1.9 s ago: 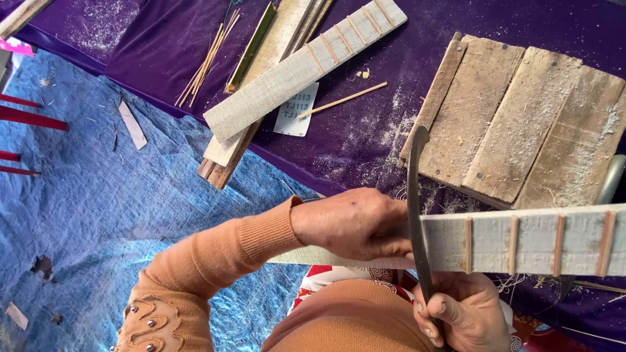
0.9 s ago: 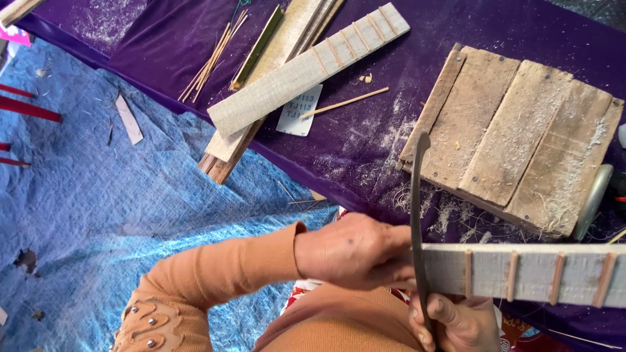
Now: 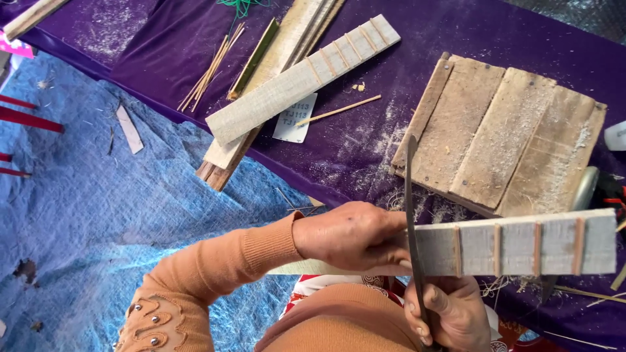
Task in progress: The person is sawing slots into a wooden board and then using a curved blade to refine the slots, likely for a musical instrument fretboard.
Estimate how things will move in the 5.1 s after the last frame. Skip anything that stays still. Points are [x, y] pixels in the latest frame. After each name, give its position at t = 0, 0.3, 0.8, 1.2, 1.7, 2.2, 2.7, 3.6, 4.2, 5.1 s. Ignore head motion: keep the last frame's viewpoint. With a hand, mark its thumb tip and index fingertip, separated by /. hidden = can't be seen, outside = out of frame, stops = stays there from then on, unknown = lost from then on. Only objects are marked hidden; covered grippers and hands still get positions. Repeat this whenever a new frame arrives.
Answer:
pale wooden fretboard with frets: [438, 250] [435, 257] [442, 237] [434, 259] [442, 251] [455, 235] [443, 257] [449, 241] [437, 252] [421, 156]
curved hook-tipped knife: [413, 246] [411, 247] [419, 242] [405, 249] [423, 246] [434, 242] [421, 247] [419, 245] [418, 251] [581, 224]
left hand: [408, 268]/[411, 245] [407, 272]/[406, 252] [412, 247]/[401, 233] [402, 275]/[411, 252] [412, 257]/[391, 243] [423, 245]/[401, 226] [412, 270]/[402, 250] [413, 251]/[419, 236] [408, 270]/[403, 251] [431, 164]/[430, 143]
right hand: [426, 290]/[411, 281] [425, 290]/[411, 289] [432, 289]/[409, 249] [420, 293]/[410, 306] [435, 284]/[417, 269] [444, 286]/[426, 252] [433, 289]/[416, 277] [433, 286]/[415, 274] [426, 283]/[410, 273] [522, 300]/[469, 261]

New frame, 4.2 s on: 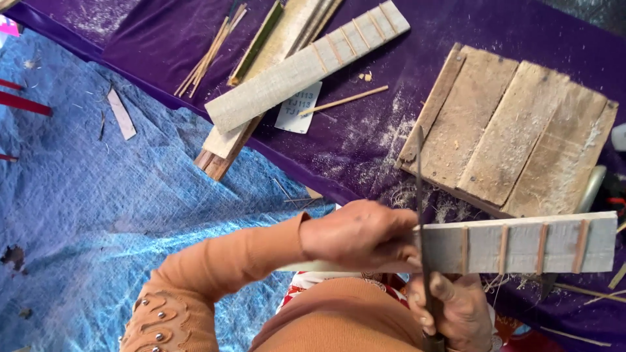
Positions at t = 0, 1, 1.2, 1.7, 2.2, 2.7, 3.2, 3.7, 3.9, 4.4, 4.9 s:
pale wooden fretboard with frets: [447, 248] [435, 150] [459, 186] [467, 238] [469, 245] [467, 237] [465, 239] [470, 237] [472, 235] [478, 231] [479, 230]
curved hook-tipped knife: [424, 246] [593, 223] [569, 224] [587, 234] [493, 253] [432, 239] [432, 237] [434, 237] [436, 235] [438, 233] [439, 231]
left hand: [418, 266]/[411, 246] [446, 158]/[444, 137] [449, 184]/[449, 162] [427, 262]/[411, 247] [414, 241]/[402, 242] [425, 234]/[410, 234] [423, 233]/[405, 232] [425, 232]/[406, 229] [426, 230]/[409, 228] [431, 226]/[410, 225] [431, 226]/[411, 224]
right hand: [433, 279]/[415, 268] [528, 298]/[474, 257] [537, 289]/[486, 279] [552, 272]/[506, 304] [486, 320]/[465, 325] [435, 302]/[434, 237] [436, 295]/[428, 246] [440, 293]/[424, 261] [442, 291]/[431, 244] [445, 290]/[438, 243] [446, 286]/[430, 241]

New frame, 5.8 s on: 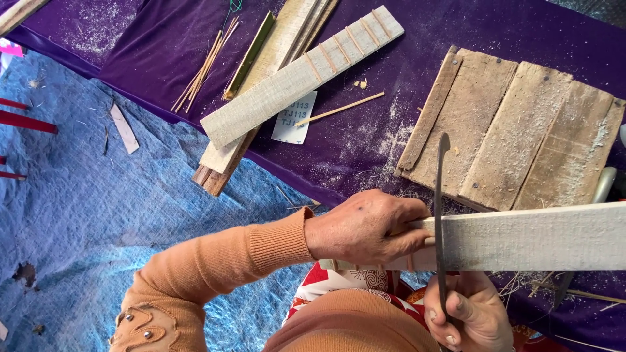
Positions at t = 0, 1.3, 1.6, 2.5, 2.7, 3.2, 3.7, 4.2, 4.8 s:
pale wooden fretboard with frets: [481, 242] [480, 256] [480, 256] [484, 241] [480, 241] [476, 249] [468, 262] [471, 260] [476, 275]
curved hook-tipped knife: [439, 242] [437, 251] [429, 253] [427, 248] [426, 248] [422, 251] [421, 259] [424, 257] [427, 263]
left hand: [430, 238]/[417, 234] [428, 259]/[427, 250] [426, 257]/[408, 254] [427, 242]/[438, 235] [424, 241]/[438, 232] [421, 250]/[423, 246] [415, 267]/[407, 259] [418, 277]/[417, 266] [418, 289]/[422, 278]
right hand: [450, 299]/[434, 251] [448, 297]/[431, 290] [441, 298]/[425, 292] [442, 303]/[431, 254] [441, 302]/[431, 253] [438, 310]/[423, 274] [434, 313]/[415, 292] [438, 312]/[418, 285] [437, 323]/[420, 301]

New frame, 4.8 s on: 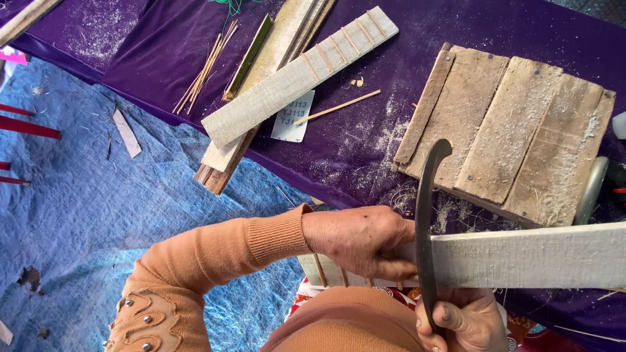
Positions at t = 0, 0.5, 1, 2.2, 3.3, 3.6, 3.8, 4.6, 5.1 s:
pale wooden fretboard with frets: [469, 260] [465, 278] [460, 280] [466, 242] [467, 249] [461, 261] [458, 272] [466, 267] [469, 254]
curved hook-tipped knife: [424, 252] [422, 261] [418, 266] [416, 251] [423, 246] [415, 255] [417, 260] [421, 256] [421, 252]
left hand: [414, 275]/[418, 265] [409, 295]/[420, 278] [410, 301]/[417, 280] [418, 264]/[408, 254] [413, 267]/[412, 257] [406, 280]/[413, 264] [405, 289]/[408, 272] [414, 283]/[427, 264] [414, 270]/[414, 254]
right hand: [434, 310]/[417, 290] [430, 314]/[418, 319] [426, 316]/[417, 327] [431, 307]/[429, 258] [438, 305]/[420, 290] [428, 310]/[410, 299] [427, 316]/[413, 312] [435, 302]/[417, 288] [437, 305]/[416, 276]

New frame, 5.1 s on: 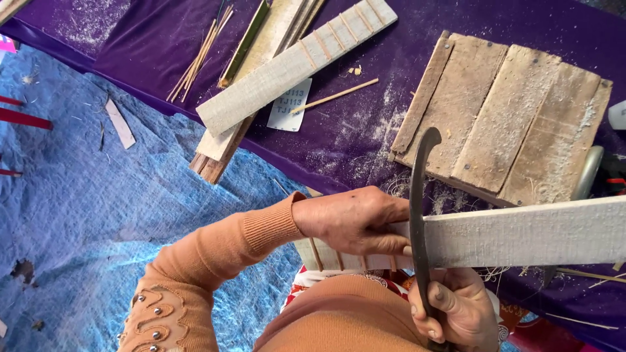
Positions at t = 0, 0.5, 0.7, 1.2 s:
pale wooden fretboard with frets: [465, 240] [466, 261] [461, 271] [462, 243]
curved hook-tipped knife: [418, 240] [415, 249] [409, 255] [416, 246]
left hand: [411, 255]/[410, 241] [407, 275]/[410, 261] [402, 289]/[400, 272] [406, 260]/[408, 244]
right hand: [433, 291]/[412, 263] [429, 297]/[412, 291] [423, 303]/[409, 319] [431, 296]/[415, 274]

